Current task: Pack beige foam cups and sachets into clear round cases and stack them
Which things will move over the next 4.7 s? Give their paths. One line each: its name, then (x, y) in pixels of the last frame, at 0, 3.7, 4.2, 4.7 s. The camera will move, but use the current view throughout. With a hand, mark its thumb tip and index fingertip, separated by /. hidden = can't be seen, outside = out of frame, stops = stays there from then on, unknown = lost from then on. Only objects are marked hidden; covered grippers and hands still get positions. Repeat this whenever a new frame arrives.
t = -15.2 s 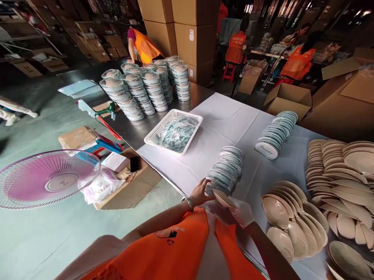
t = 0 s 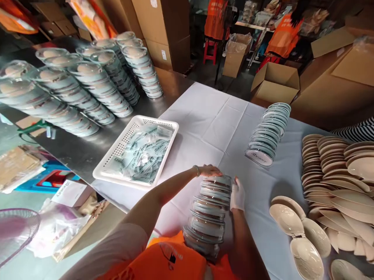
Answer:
stack of clear round cases: (209, 215) (211, 207) (211, 205) (213, 205)
left hand: (222, 180)/(221, 178) (201, 237)/(207, 222) (181, 258)/(189, 234) (188, 264)/(192, 245)
right hand: (223, 182)/(219, 178) (214, 236)/(213, 240) (206, 257)/(209, 257) (189, 267)/(191, 275)

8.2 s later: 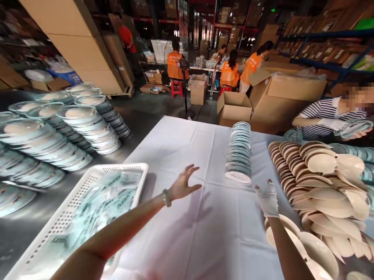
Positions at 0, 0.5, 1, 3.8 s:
stack of clear round cases: (239, 152) (241, 150) (238, 155) (198, 239)
left hand: (199, 186)/(199, 168) (248, 176)/(245, 159) (248, 188)/(245, 169) outside
right hand: (255, 185)/(267, 179) (242, 135)/(249, 128) (235, 129)/(242, 128) outside

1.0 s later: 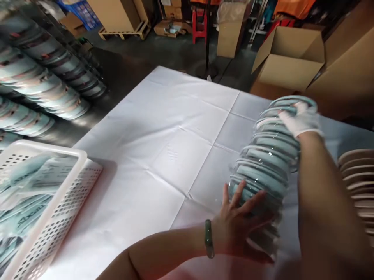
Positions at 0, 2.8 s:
stack of clear round cases: (268, 167) outside

